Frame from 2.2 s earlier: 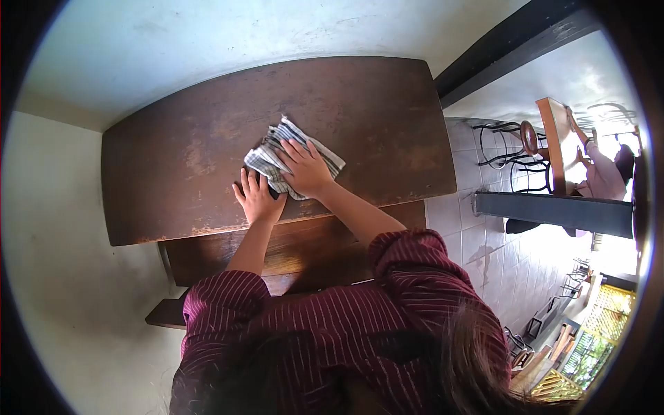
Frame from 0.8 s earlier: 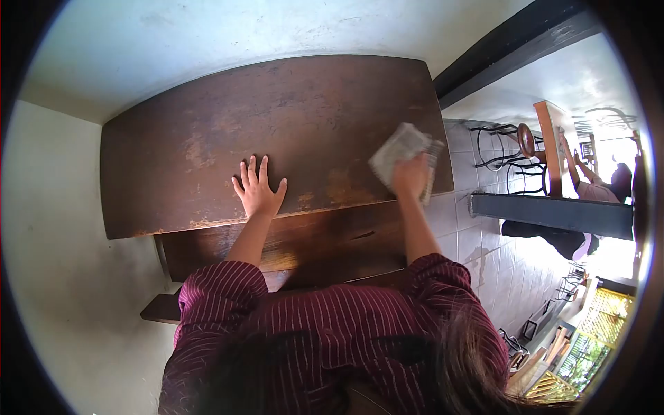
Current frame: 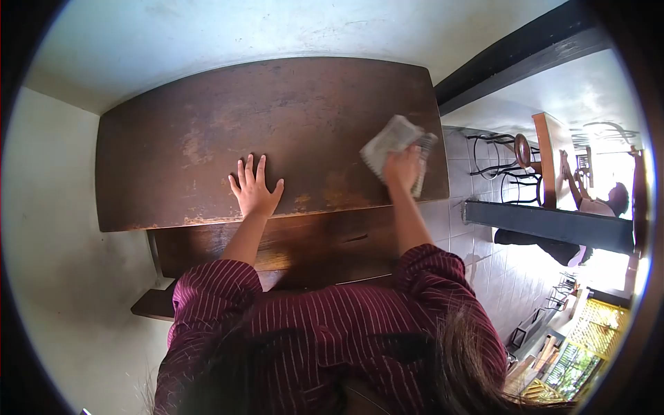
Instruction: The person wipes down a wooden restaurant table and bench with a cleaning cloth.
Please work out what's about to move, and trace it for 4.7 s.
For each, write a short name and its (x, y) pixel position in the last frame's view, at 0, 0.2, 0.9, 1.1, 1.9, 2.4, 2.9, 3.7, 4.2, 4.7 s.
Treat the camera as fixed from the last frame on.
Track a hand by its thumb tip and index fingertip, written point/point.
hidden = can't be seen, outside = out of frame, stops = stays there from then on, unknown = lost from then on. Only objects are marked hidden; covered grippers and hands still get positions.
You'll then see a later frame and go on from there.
checkered cleaning cloth: (397, 153) (328, 174) (351, 155) (351, 155) (371, 132) (384, 91) (280, 83) (300, 140) stops
right hand: (391, 154)/(409, 146) (323, 179)/(332, 153) (375, 142)/(390, 130) (412, 159)/(428, 146) (410, 161)/(426, 147) (411, 162)/(427, 148) (411, 161)/(427, 147) (358, 261)/(359, 242) outside unknown

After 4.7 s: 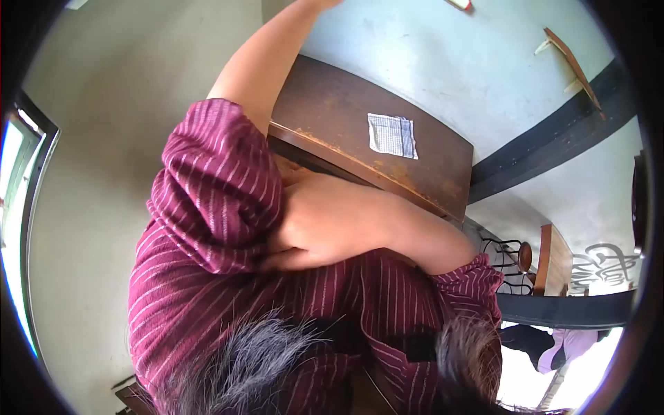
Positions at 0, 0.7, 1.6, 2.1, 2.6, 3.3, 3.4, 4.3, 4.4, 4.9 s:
checkered cleaning cloth: (392, 136) (392, 136) (392, 136) (392, 136) (389, 135) (421, 159) (434, 168) (431, 99) (431, 99) (439, 163)

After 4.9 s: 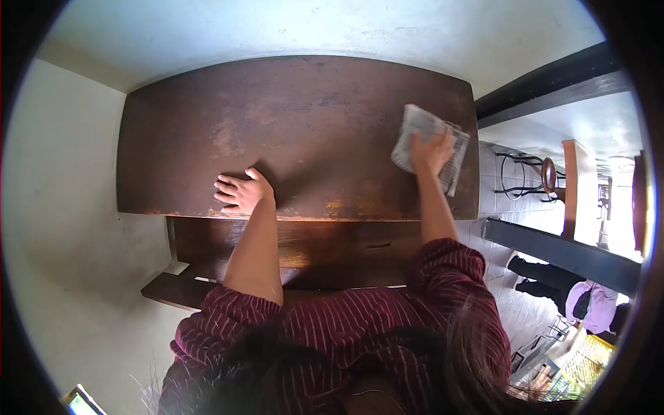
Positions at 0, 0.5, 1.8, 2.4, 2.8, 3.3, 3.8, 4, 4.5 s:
checkered cleaning cloth: (428, 146) (277, 118) (349, 87) (449, 97) (458, 107) (462, 196) (395, 198) (355, 191) (414, 176)
right hand: (412, 133)/(436, 123) (256, 130)/(258, 105) (337, 89)/(338, 78) (442, 80)/(464, 81) (455, 97)/(475, 94) (467, 193)/(482, 192) (379, 197)/(407, 180) (342, 202)/(359, 173) (403, 170)/(429, 162)

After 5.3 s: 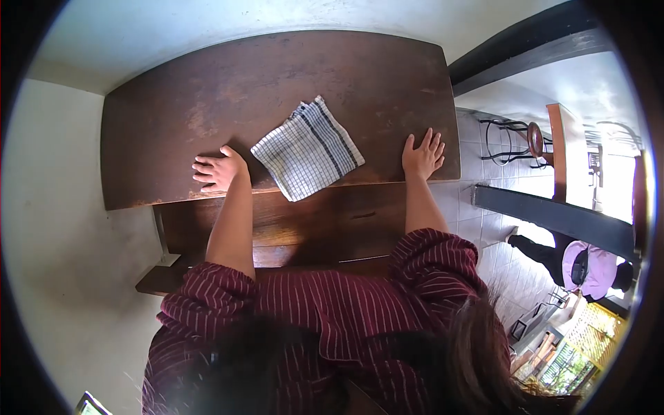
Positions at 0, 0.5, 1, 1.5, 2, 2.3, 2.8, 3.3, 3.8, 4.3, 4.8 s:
checkered cleaning cloth: (307, 149) (307, 149) (358, 144) (296, 74) (389, 101) (350, 70) (229, 67) (402, 103) (241, 63) (366, 122) (231, 139)
left hand: (221, 148)/(195, 159) (215, 148)/(202, 152) (369, 162)/(372, 134) (318, 76)/(303, 54) (398, 117)/(402, 89) (363, 83)/(360, 56) (251, 59)/(225, 54) (411, 113)/(409, 87) (264, 56)/(240, 48) (377, 137)/(374, 109) (246, 145)/(232, 121)

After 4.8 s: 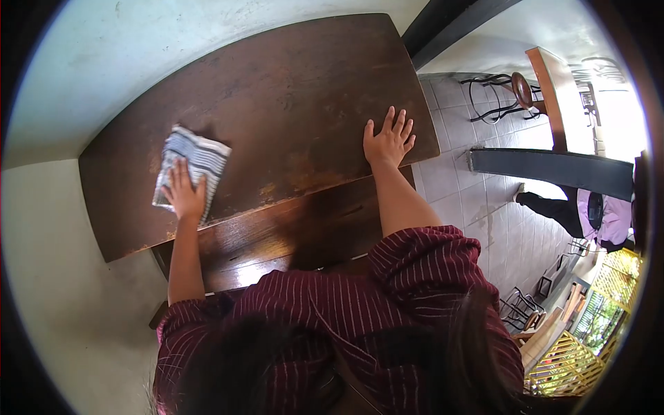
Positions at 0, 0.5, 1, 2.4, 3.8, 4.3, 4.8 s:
checkered cleaning cloth: (192, 173) (300, 143) (306, 153) stops
left hand: (205, 177)/(186, 157) (315, 163)/(306, 128) (313, 177)/(318, 142) (336, 286)/(335, 279) (336, 382)/(336, 377) (314, 381)/(313, 376) (287, 364)/(284, 359)
right hand: (373, 123)/(395, 108) (373, 123)/(395, 108) (373, 123)/(396, 108) (364, 123)/(388, 108) (379, 384)/(382, 378) (356, 385)/(360, 379) (412, 297)/(413, 289)

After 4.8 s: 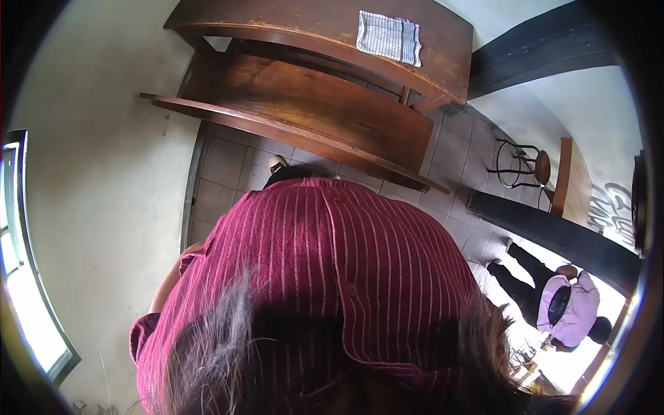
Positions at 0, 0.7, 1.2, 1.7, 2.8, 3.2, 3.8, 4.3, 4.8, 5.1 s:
checkered cleaning cloth: (389, 38) (389, 38) (389, 38) (389, 38) (389, 38) (389, 38) (389, 38) (389, 38) (416, 59) (422, 66)
left hand: (215, 214)/(216, 210) (229, 190)/(229, 189) (240, 193)/(240, 193) (237, 198)/(238, 198) (186, 158)/(188, 161) (184, 91)/(186, 96) (307, 58)/(314, 46) (369, 63)/(380, 48) (389, 92)/(406, 74) (379, 77)/(390, 57)
right hand: (397, 191)/(398, 193) (419, 191)/(417, 196) (415, 215)/(413, 219) (420, 216)/(419, 220) (375, 194)/(376, 199) (367, 194)/(368, 200) (396, 113)/(391, 116) (419, 119)/(415, 119) (421, 87)/(423, 73) (426, 95)/(432, 79)

